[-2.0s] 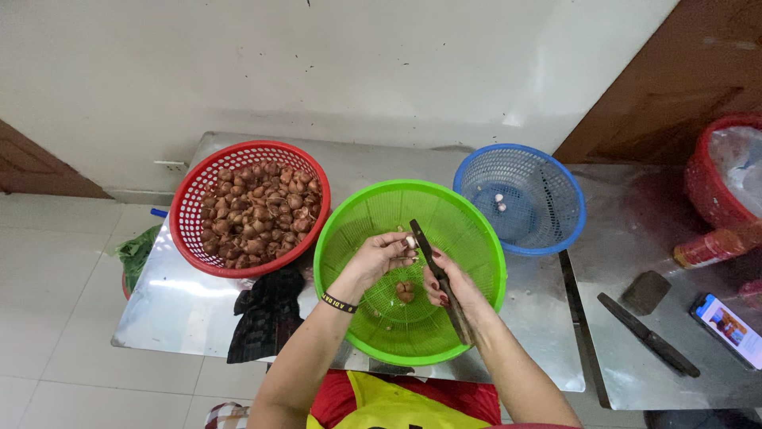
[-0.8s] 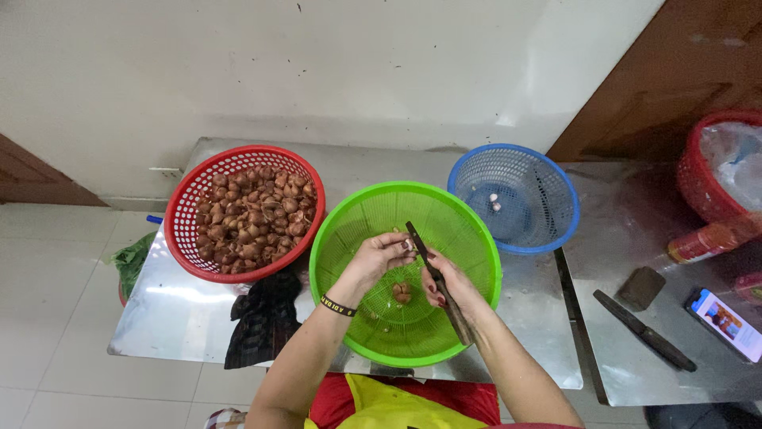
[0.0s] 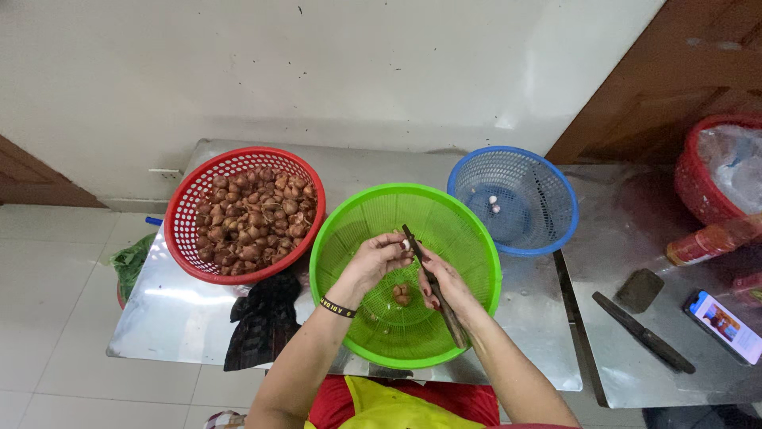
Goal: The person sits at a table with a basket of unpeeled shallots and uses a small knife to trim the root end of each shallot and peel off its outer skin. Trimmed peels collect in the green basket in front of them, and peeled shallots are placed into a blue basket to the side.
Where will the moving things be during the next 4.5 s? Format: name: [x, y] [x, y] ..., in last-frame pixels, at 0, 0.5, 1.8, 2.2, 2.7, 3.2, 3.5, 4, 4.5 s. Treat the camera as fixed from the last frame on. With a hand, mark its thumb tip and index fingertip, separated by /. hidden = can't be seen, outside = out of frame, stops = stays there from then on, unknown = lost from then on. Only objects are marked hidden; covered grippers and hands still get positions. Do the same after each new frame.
dark knife with wooden handle: [433, 284] [435, 281] [436, 283] [442, 277] [435, 283] [446, 278] [441, 277] [510, 230] [444, 273]
small shallot: [406, 244] [406, 242] [405, 247] [407, 247] [405, 243] [407, 246] [415, 262] [502, 203] [502, 203]
plump shallot: [401, 294] [401, 294] [401, 294] [401, 294] [401, 294] [401, 294] [401, 294] [403, 294] [412, 261]
left hand: [400, 246]/[404, 239] [401, 243]/[404, 237] [403, 246]/[403, 234] [402, 246]/[404, 236] [400, 242]/[402, 236] [398, 244]/[403, 237] [420, 257]/[414, 250] [403, 294]/[417, 276] [422, 270]/[421, 263]
right hand: [427, 262]/[413, 242] [429, 260]/[419, 239] [429, 260]/[414, 244] [435, 253]/[421, 241] [427, 259]/[413, 240] [438, 255]/[430, 238] [419, 264]/[425, 243] [498, 219]/[520, 196] [428, 264]/[433, 251]

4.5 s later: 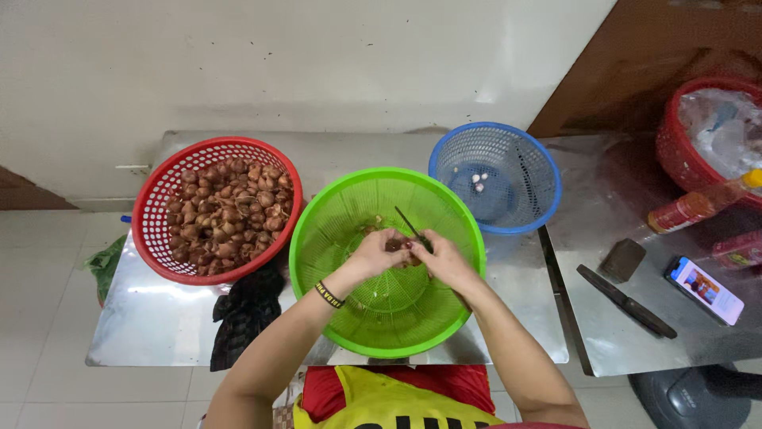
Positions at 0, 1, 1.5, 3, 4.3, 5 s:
dark knife with wooden handle: [431, 254] [430, 247] [427, 260] [439, 263] [429, 269] [431, 264]
plump shallot: [398, 245] [400, 246] [391, 230] [389, 228] [388, 233] [399, 227]
left hand: [409, 253]/[408, 246] [396, 239]/[397, 235] [387, 227]/[393, 222] [385, 229]/[397, 219] [391, 238]/[383, 206] [394, 227]/[400, 224]
right hand: [415, 247]/[420, 233] [409, 245]/[410, 235] [412, 248]/[410, 216] [432, 240]/[425, 219] [418, 250]/[406, 227] [427, 237]/[409, 226]

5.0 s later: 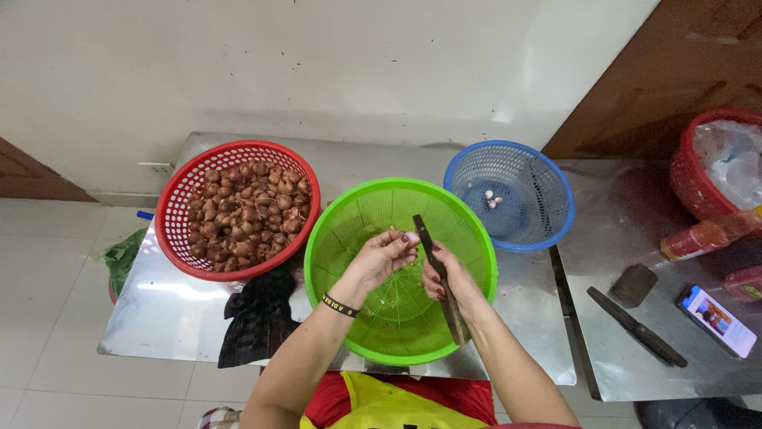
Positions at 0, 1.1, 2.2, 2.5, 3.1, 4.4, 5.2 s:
dark knife with wooden handle: [439, 278] [439, 278] [429, 270] [443, 273] [515, 222] [429, 265] [433, 258]
plump shallot: [411, 238] [404, 241] [405, 242] [401, 237] [501, 209] [485, 204] [485, 204]
pinkish shallot: hidden hidden hidden hidden [420, 246] [401, 241] [407, 231]
left hand: [404, 239]/[410, 236] [400, 244]/[397, 215] [404, 234]/[408, 237] [394, 230]/[407, 233] [430, 248]/[434, 236] [406, 239]/[412, 232] [397, 233]/[412, 223]
right hand: [437, 251]/[419, 239] [430, 248]/[415, 246] [421, 246]/[418, 234] [434, 245]/[424, 234] [517, 191]/[509, 195] [419, 263]/[417, 232] [439, 239]/[421, 263]

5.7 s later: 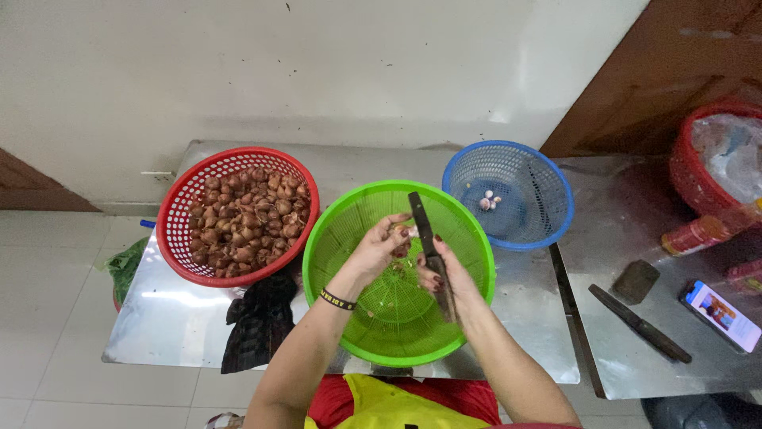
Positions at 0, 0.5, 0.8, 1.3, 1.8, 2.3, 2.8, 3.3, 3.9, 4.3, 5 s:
dark knife with wooden handle: [433, 257] [432, 268] [434, 267] [437, 267] [439, 267] [434, 265] [437, 268] [432, 267] [436, 266] [439, 267] [433, 276]
left hand: [406, 232]/[412, 217] [400, 240]/[405, 231] [401, 241]/[408, 233] [403, 249]/[397, 218] [403, 248]/[405, 222] [406, 236]/[404, 236] [404, 241]/[401, 233] [403, 235]/[407, 231] [405, 238]/[414, 230] [398, 239]/[406, 227] [397, 238]/[404, 225]
right hand: [438, 240]/[423, 262] [429, 253]/[423, 234] [434, 249]/[418, 244] [429, 242]/[428, 269] [432, 245]/[430, 273] [436, 250]/[419, 241] [435, 248]/[424, 260] [432, 249]/[415, 236] [435, 246]/[419, 237] [435, 250]/[432, 227] [424, 259]/[421, 234]

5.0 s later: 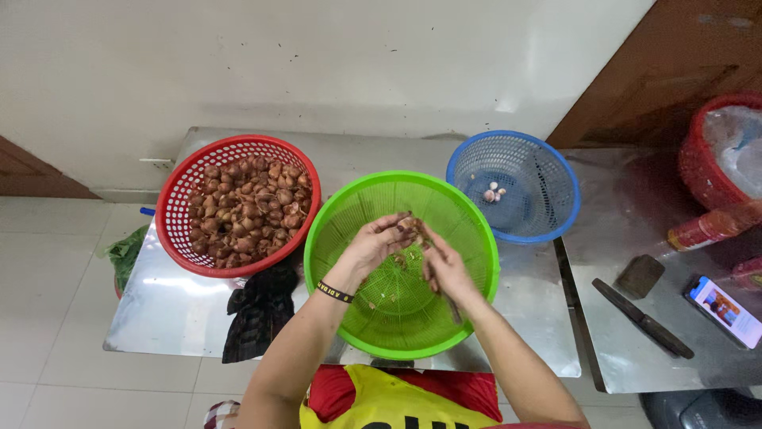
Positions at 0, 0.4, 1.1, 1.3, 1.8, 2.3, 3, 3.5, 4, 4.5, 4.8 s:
dark knife with wooden handle: [435, 268] [424, 253] [442, 258] [438, 257] [498, 227] [437, 255] [418, 254] [424, 249] [426, 247] [430, 254] [422, 254]
pinkish shallot: [407, 225] [406, 236] [406, 227] [404, 226] [483, 191] [475, 171] stops
small shallot: hidden hidden hidden hidden [383, 231] [393, 232] [401, 228] [406, 227] [404, 223] [397, 221] [399, 227]
left hand: [399, 230]/[406, 216] [406, 228]/[411, 221] [394, 227]/[403, 221] [393, 223]/[401, 226] [375, 244]/[386, 237] [400, 224]/[399, 224] [398, 216]/[402, 216] [402, 217]/[404, 217] [403, 215]/[416, 225] [394, 208]/[399, 219] [401, 213]/[403, 225]
right hand: [426, 251]/[423, 226] [416, 251]/[424, 226] [438, 238]/[428, 230] [427, 245]/[429, 222] [479, 184]/[487, 183] [431, 232]/[427, 244] [409, 248]/[417, 216] [416, 236]/[418, 216] [428, 226]/[421, 242] [431, 240]/[421, 220] [418, 235]/[409, 222]

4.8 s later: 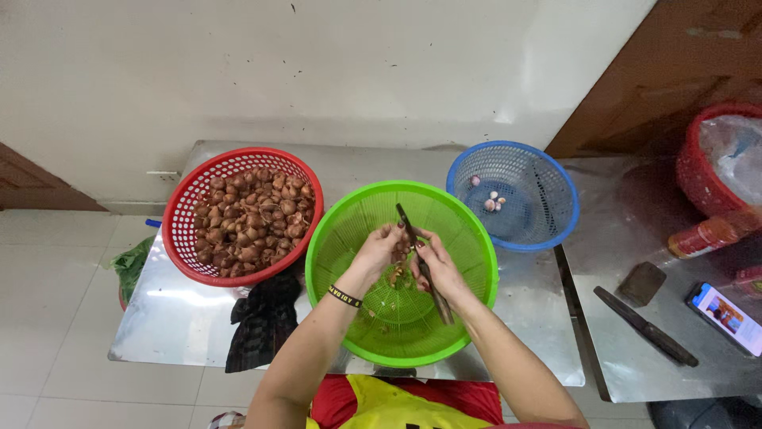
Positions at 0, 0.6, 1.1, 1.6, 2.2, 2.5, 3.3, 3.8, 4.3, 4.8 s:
dark knife with wooden handle: [424, 263] [424, 265] [427, 267] [430, 264] [430, 267] [437, 264] [431, 269] [434, 270] [437, 269] [443, 270]
left hand: [403, 223]/[405, 235] [400, 220]/[402, 230] [401, 221]/[401, 228] [400, 223]/[406, 220] [403, 230]/[401, 226] [400, 229]/[396, 223] [398, 235]/[393, 215] [402, 235]/[397, 217] stops
right hand: [420, 244]/[411, 231] [421, 249]/[413, 226] [420, 250]/[412, 226] [426, 246]/[413, 225] [426, 249]/[413, 228] [434, 243]/[420, 226] [431, 251]/[414, 238] [434, 252]/[416, 238] [433, 243]/[415, 244] [438, 241]/[442, 272]

